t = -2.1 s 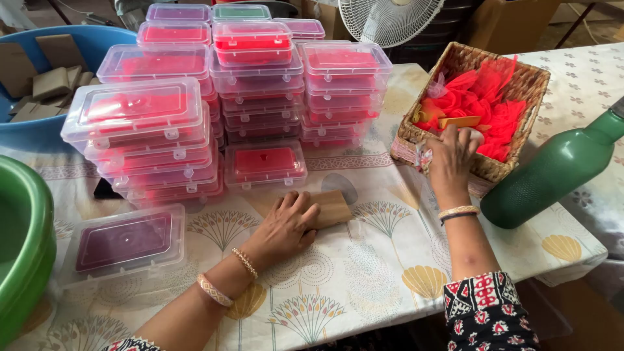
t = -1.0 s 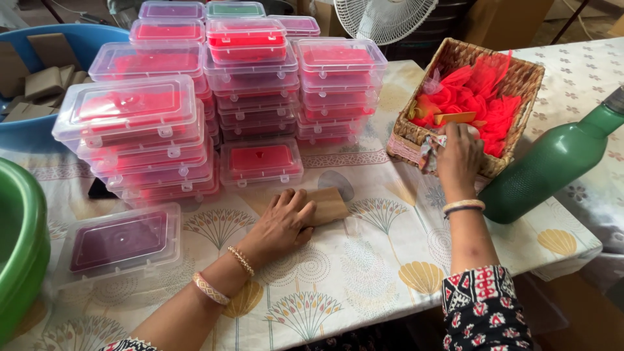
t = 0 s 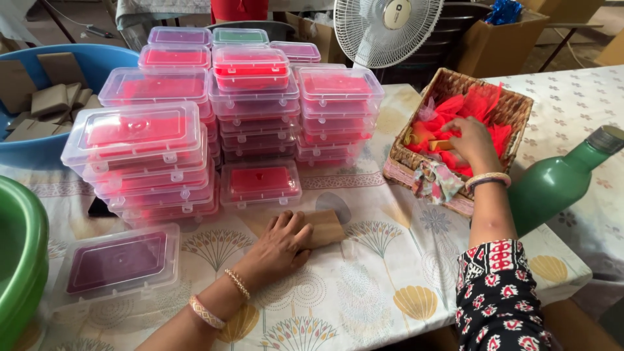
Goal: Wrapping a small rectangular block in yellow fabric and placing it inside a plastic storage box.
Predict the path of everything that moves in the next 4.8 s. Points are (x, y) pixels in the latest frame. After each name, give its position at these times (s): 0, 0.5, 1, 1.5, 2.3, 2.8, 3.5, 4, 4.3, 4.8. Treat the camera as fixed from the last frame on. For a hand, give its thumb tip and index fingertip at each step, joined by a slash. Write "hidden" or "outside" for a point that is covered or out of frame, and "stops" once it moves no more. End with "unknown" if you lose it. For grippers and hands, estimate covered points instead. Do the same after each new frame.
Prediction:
sheer yellow fabric: (413, 137) (425, 128) (437, 117) (459, 124) (393, 162) (350, 207) (347, 206) (346, 207) (348, 207) (318, 197)
left hand: (308, 254)/(308, 231) (310, 255)/(309, 231) (309, 254)/(309, 229) (309, 255)/(307, 231) (321, 258)/(327, 231) (310, 248)/(319, 230) (308, 249)/(316, 235) (307, 250)/(315, 240) (310, 251)/(317, 238) (306, 236)/(313, 218)
right hand: (451, 138)/(447, 129) (414, 139)/(420, 134) (457, 107)/(462, 108) (520, 107)/(519, 107) (315, 198)/(317, 196) (417, 128)/(423, 120) (409, 144)/(413, 142) (419, 139)/(424, 123) (417, 135)/(415, 128) (375, 134)/(383, 116)

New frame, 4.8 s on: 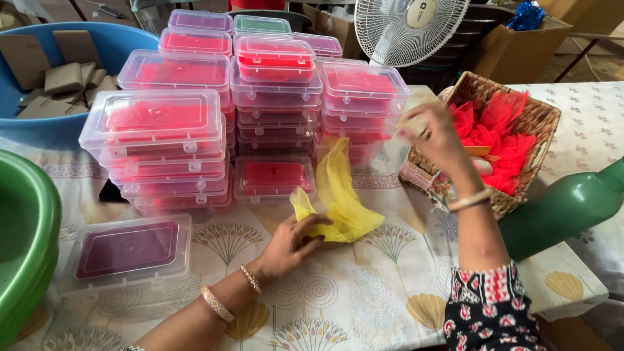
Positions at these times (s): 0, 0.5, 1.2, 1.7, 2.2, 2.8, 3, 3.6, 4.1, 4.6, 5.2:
sheer yellow fabric: (339, 203) (308, 196) (312, 203) (310, 192) (325, 204) (322, 220) (311, 206) (304, 202) (318, 214) (304, 213) (268, 271)
left hand: (321, 239)/(329, 221) (275, 190)/(279, 180) (264, 183)/(263, 171) (257, 180)/(257, 170) (281, 196)/(271, 175) (290, 211)/(293, 198) (272, 193)/(275, 183) (246, 175)/(249, 166) (260, 196)/(270, 185) (241, 183)/(253, 177) (311, 232)/(322, 221)
right hand: (397, 139)/(406, 120) (340, 204)/(339, 198) (344, 188)/(334, 168) (351, 174)/(340, 162) (338, 189)/(338, 182) (326, 213)/(323, 202) (339, 192)/(334, 190) (351, 177)/(343, 176) (351, 180)/(346, 182) (357, 174)/(351, 170) (302, 244)/(296, 217)

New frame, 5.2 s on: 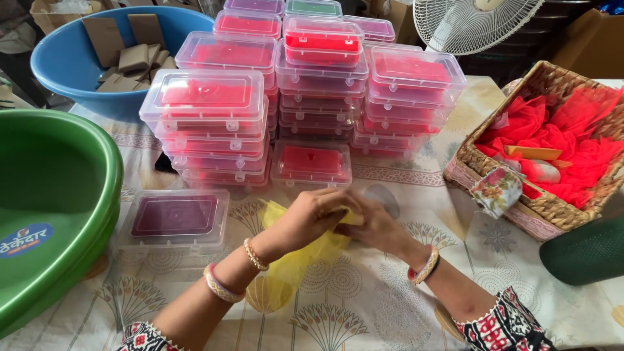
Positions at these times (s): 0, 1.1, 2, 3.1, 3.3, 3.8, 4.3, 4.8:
sheer yellow fabric: (297, 252) (343, 199) (347, 204) (340, 207) (348, 194) (350, 179) (350, 193) (338, 185)
left hand: (342, 220)/(355, 210) (323, 191)/(322, 161) (328, 215)/(338, 195) (330, 211)/(331, 199) (316, 188)/(325, 185) (293, 183)/(314, 167) (313, 189)/(297, 170) (299, 166)/(293, 164)
right hand: (333, 231)/(330, 204) (394, 168)/(379, 171) (395, 162)/(382, 159) (383, 176)/(384, 168) (401, 168)/(395, 170) (410, 153)/(415, 151) (416, 158)/(421, 152) (398, 167)/(410, 167)

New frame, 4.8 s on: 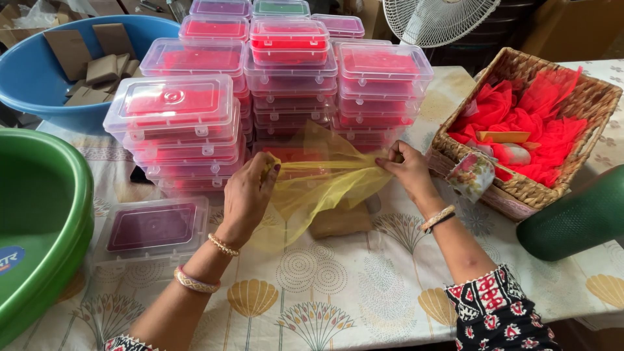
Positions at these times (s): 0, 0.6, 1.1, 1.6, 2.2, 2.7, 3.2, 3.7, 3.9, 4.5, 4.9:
sheer yellow fabric: (320, 183) (329, 174) (315, 156) (316, 158) (317, 164) (320, 168) (321, 159) (332, 158) (342, 186) (340, 214) (340, 227)
left hand: (277, 167)/(272, 165) (260, 157)/(255, 147) (243, 148)/(248, 138) (272, 166)/(269, 130) (256, 156)/(255, 143) (246, 147)/(239, 149) (256, 157)/(250, 158) (274, 177)/(272, 174) (341, 258)/(344, 250) (358, 305)/(360, 301) (369, 350)/(368, 343)
right hand: (379, 162)/(390, 161) (409, 145)/(408, 144) (421, 138)/(416, 135) (410, 148)/(407, 132) (418, 142)/(412, 130) (399, 154)/(395, 139) (409, 143)/(412, 138) (410, 138)/(408, 135) (411, 142)/(410, 137) (385, 160)/(392, 151) (381, 164)/(388, 154)

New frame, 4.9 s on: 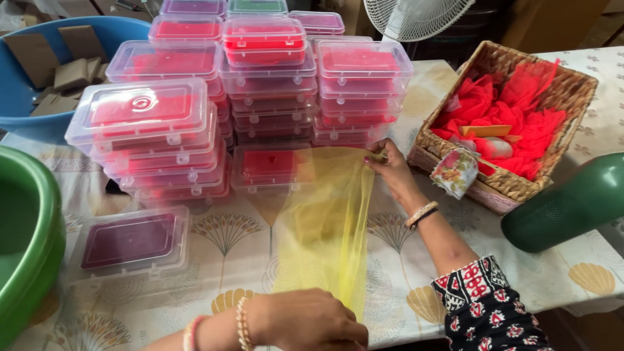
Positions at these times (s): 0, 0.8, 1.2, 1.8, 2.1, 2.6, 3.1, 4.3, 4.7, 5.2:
sheer yellow fabric: (325, 226) (317, 252) (315, 258) (320, 258) (320, 259) (321, 235) (325, 241) (318, 258) (315, 251) (316, 251)
brown rectangular block: (326, 220) hidden hidden (360, 190) (376, 185) (374, 187) (374, 187) (333, 222) (329, 216) (337, 219)
left hand: outside/(354, 344) (362, 265)/(360, 230) (362, 268)/(360, 233) (364, 266)/(377, 232) (365, 267)/(377, 232) (364, 262)/(375, 230) (353, 249)/(352, 217) (343, 164)/(329, 195) (345, 166)/(353, 170) (330, 246)/(346, 197)
right hand: (365, 160)/(371, 150) (351, 188)/(346, 185) (344, 210)/(327, 198) (375, 184)/(361, 174) (372, 172)/(375, 162) (352, 165)/(354, 159) (370, 175)/(374, 166) (335, 223)/(326, 204) (331, 207)/(334, 196) (353, 196)/(364, 189)

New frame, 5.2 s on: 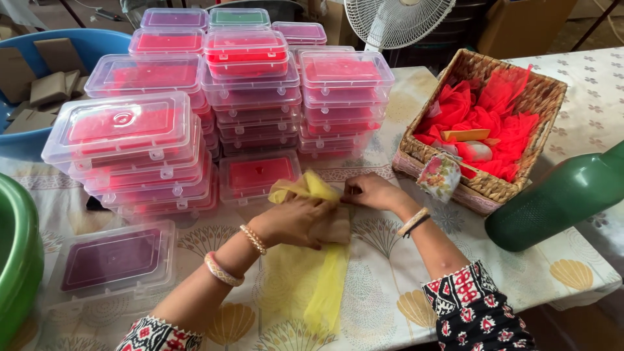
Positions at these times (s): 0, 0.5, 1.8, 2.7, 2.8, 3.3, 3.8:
sheer yellow fabric: (307, 258) (329, 238) (324, 239) (319, 238) (320, 238) (325, 229) (324, 229)
brown rectangular block: (327, 225) (338, 206) stops
clear plastic box with red insert: (259, 175) (259, 175) (265, 167) (115, 246) (112, 247) (103, 249) (103, 249)
left hand: (320, 254)/(335, 203) (334, 229)/(344, 190) (283, 193)/(294, 147) (124, 285)/(143, 210) (111, 282)/(132, 213) (307, 212)/(297, 178) (298, 166)/(308, 157)
right hand: (341, 202)/(352, 194) (368, 165)/(375, 170) (347, 213)/(341, 191) (344, 205)/(338, 188) (343, 192)/(342, 175) (347, 172)/(351, 168) (357, 174)/(343, 171)

